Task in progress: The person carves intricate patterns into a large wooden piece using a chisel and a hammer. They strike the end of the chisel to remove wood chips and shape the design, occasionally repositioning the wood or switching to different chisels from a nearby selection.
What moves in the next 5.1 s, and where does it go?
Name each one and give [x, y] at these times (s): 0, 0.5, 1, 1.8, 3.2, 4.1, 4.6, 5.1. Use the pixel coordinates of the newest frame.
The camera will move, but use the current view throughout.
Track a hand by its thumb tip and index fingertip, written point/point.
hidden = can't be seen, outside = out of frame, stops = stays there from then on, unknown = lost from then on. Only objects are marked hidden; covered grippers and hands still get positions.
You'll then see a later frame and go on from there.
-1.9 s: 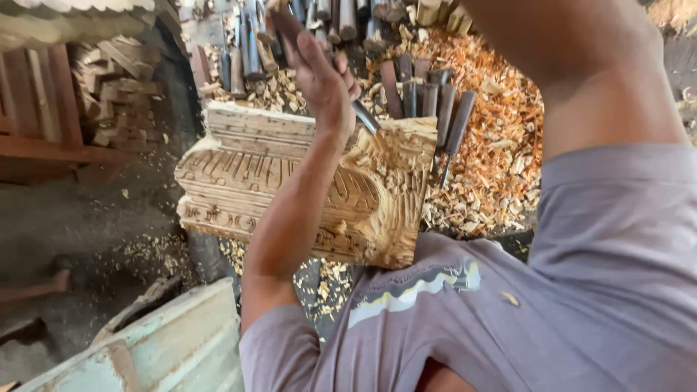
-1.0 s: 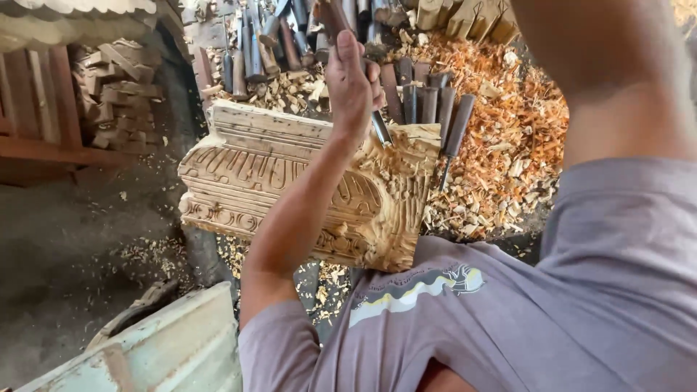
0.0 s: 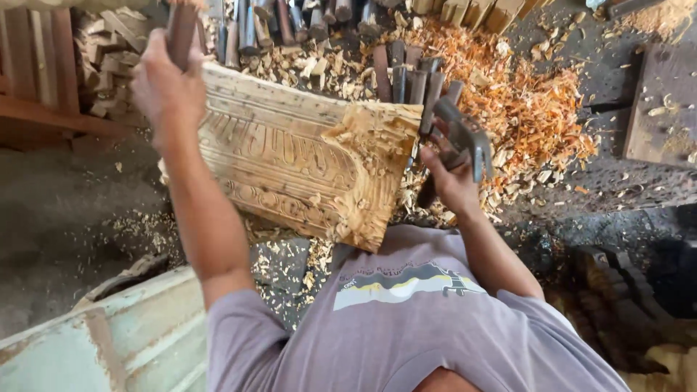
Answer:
large carved wooden block: [294, 158] [290, 160] [301, 152] [282, 147] stops
chisel with frayed wooden handle: [178, 60] [146, 144] [175, 157] [465, 187] [468, 98] [476, 76] [288, 9] [362, 162]
claw hammer: [452, 152] [433, 138] [436, 105] [555, 180] [612, 132] [565, 115] [535, 167] [522, 166]
left hand: [191, 58]/[174, 50] [155, 127]/[144, 135] [184, 144]/[163, 131] [478, 193]/[486, 180] [512, 110]/[497, 86] [527, 88]/[504, 75] outside/[313, 10] [413, 170]/[387, 141]
right hand: [424, 152]/[439, 128] [399, 146]/[406, 125] [409, 106]/[429, 70] [527, 153]/[547, 157] [582, 141]/[607, 132] [569, 126]/[601, 110] [504, 170]/[521, 163] [489, 151]/[502, 150]

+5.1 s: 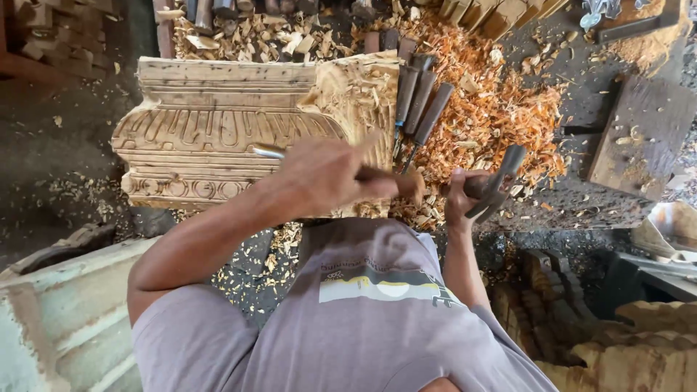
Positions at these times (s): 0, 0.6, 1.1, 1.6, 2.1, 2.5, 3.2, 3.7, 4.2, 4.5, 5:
large carved wooden block: [259, 133] [259, 133] [259, 133] [259, 133] [259, 133] [259, 133] [259, 133] [259, 133] [259, 133] [244, 141] [247, 144]
chisel with frayed wooden handle: [338, 169] [402, 189] [393, 179] [381, 170] [385, 169] [363, 162] [361, 146] [378, 178] [184, 12] [100, 98] [103, 146]
claw hammer: [487, 188] [483, 188] [537, 306] [488, 243] [488, 315] [429, 228] [441, 210] [484, 176] [455, 179] [422, 176] [413, 165]
left hand: [392, 187]/[366, 149] [412, 227]/[413, 196] [412, 219]/[390, 190] [411, 168]/[390, 173] [404, 167]/[386, 170] [389, 164]/[367, 165] [388, 149]/[369, 157] [408, 201]/[377, 185] [247, 33]/[215, 5] [98, 77]/[113, 88] [103, 138]/[121, 143]
right hand: [459, 168]/[471, 169] [451, 169]/[463, 172] [504, 248]/[513, 242] [468, 215]/[472, 222] [440, 227]/[459, 239] [434, 215]/[444, 215] [433, 195]/[441, 195] [456, 168]/[462, 172] [420, 181]/[428, 177] [390, 189]/[398, 149] [386, 184]/[386, 149]

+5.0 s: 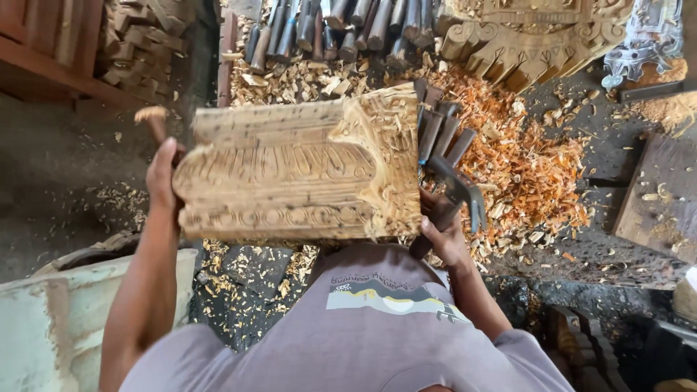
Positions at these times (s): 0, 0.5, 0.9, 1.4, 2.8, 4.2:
chisel with frayed wooden handle: [166, 152] [304, 150] [436, 185] [433, 192] [423, 163] [438, 197]
claw hammer: [446, 209] [513, 232] [542, 264] [574, 318] [491, 226] [565, 275]
left hand: [168, 146]/[181, 152] [320, 160]/[320, 146] [453, 225]/[437, 197] [460, 203]/[430, 197] [443, 160]/[431, 170] [470, 222]/[448, 209]
right hand: [420, 222]/[421, 191] [475, 222]/[485, 224] [499, 256]/[519, 257] [530, 273]/[532, 268] [494, 225]/[504, 219] [524, 259]/[542, 258]

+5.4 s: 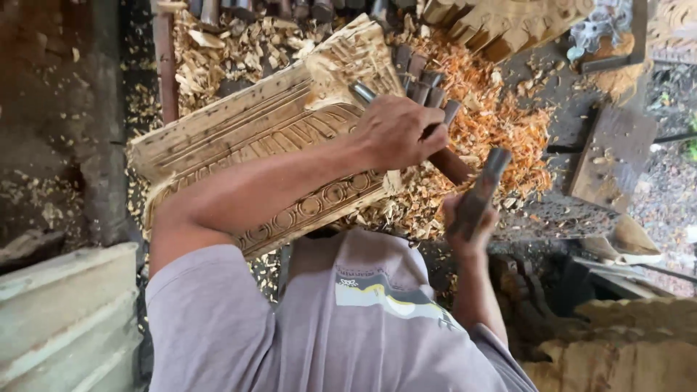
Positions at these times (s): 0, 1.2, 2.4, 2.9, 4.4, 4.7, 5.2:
chisel with frayed wooden handle: [412, 133] [263, 1] [418, 173] [413, 166] [403, 150] [403, 134] [351, 31]
claw hammer: [476, 200] [448, 143] [480, 235] [503, 241] [481, 213] [462, 202] [473, 194]
left hand: [444, 135]/[426, 143] outside [454, 193]/[417, 184] [447, 184]/[403, 177] [432, 146]/[405, 159] [431, 139]/[405, 152] [416, 45]/[421, 78]
right hand: [476, 198]/[481, 196] [420, 158]/[422, 132] [478, 219]/[494, 217] [474, 223]/[481, 230] [465, 212]/[472, 211] [456, 202]/[463, 202] [440, 206]/[445, 210]

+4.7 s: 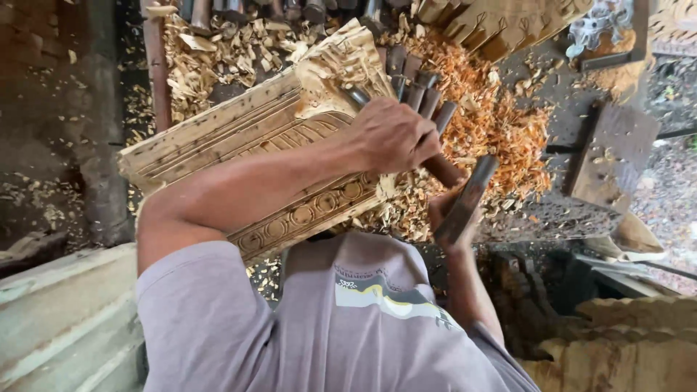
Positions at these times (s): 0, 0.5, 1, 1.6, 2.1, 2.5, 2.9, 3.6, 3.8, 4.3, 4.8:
large carved wooden block: [265, 144] [265, 144] [265, 144] [265, 144] [265, 144] [265, 144] [265, 144] [249, 143] [243, 156] [254, 174] [261, 165]
chisel with frayed wooden handle: [405, 136] [355, 33] [429, 154] [403, 139] [406, 119] [412, 92] [265, 34] [83, 176] [55, 149] [79, 152] [61, 100]
claw hammer: [463, 205] [474, 197] [610, 301] [487, 196] [593, 232] [545, 194] [465, 117] [415, 91] [411, 126] [410, 170] [408, 193]
left hand: [433, 142]/[407, 155] [419, 48]/[424, 81] [459, 164]/[425, 168] [439, 136]/[418, 146] [438, 113]/[419, 124] [447, 86]/[425, 99] [250, 3]/[289, 37] [61, 165]/[97, 162] [38, 143]/[77, 142] [59, 138]/[87, 135] [74, 90]/[69, 98]
right hand: [457, 205]/[464, 205] [441, 208]/[446, 213] [535, 267]/[522, 238] [486, 222]/[480, 209] [538, 230]/[517, 202] [502, 190]/[485, 185] [431, 134]/[437, 135] [398, 111]/[405, 112] [391, 145]/[397, 141] [387, 188]/[392, 186] [384, 202]/[388, 193]

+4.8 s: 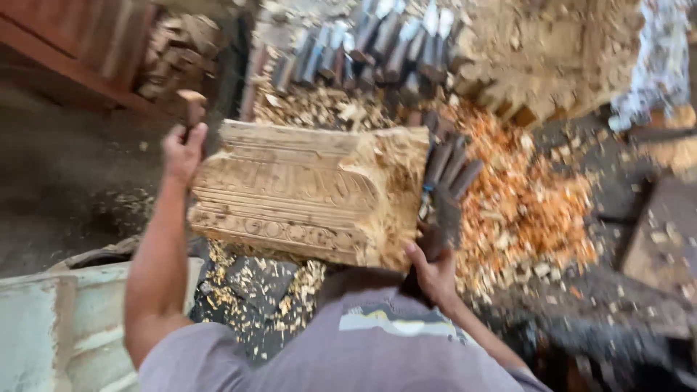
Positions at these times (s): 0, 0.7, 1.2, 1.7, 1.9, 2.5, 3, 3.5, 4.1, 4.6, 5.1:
chisel with frayed wooden handle: [190, 128] [476, 230] [473, 229] [476, 221] [474, 216] [472, 207] [483, 247] [490, 212] [483, 206] [479, 198] [479, 198]
claw hammer: [433, 240] [581, 317] [557, 314] [655, 348] [542, 282] [537, 271] [594, 337] [560, 277] [639, 306] [551, 271] [674, 315]
left hand: [200, 124]/[194, 129] [502, 271]/[493, 244] [504, 258]/[479, 239] [507, 246]/[483, 230] [509, 243]/[480, 227] [510, 224]/[484, 215] [504, 276]/[506, 255] [520, 239]/[509, 219] [516, 232]/[490, 213] [517, 223]/[492, 205] [518, 226]/[489, 207]
right hand: [410, 244]/[415, 238] [545, 298]/[565, 300] [534, 301]/[549, 301] [580, 298]/[610, 295] [511, 286]/[525, 282] [498, 274]/[510, 274] [558, 310]/[574, 315] [544, 290]/[585, 283] [580, 270]/[612, 273] [546, 284]/[553, 283] [589, 277]/[605, 284]

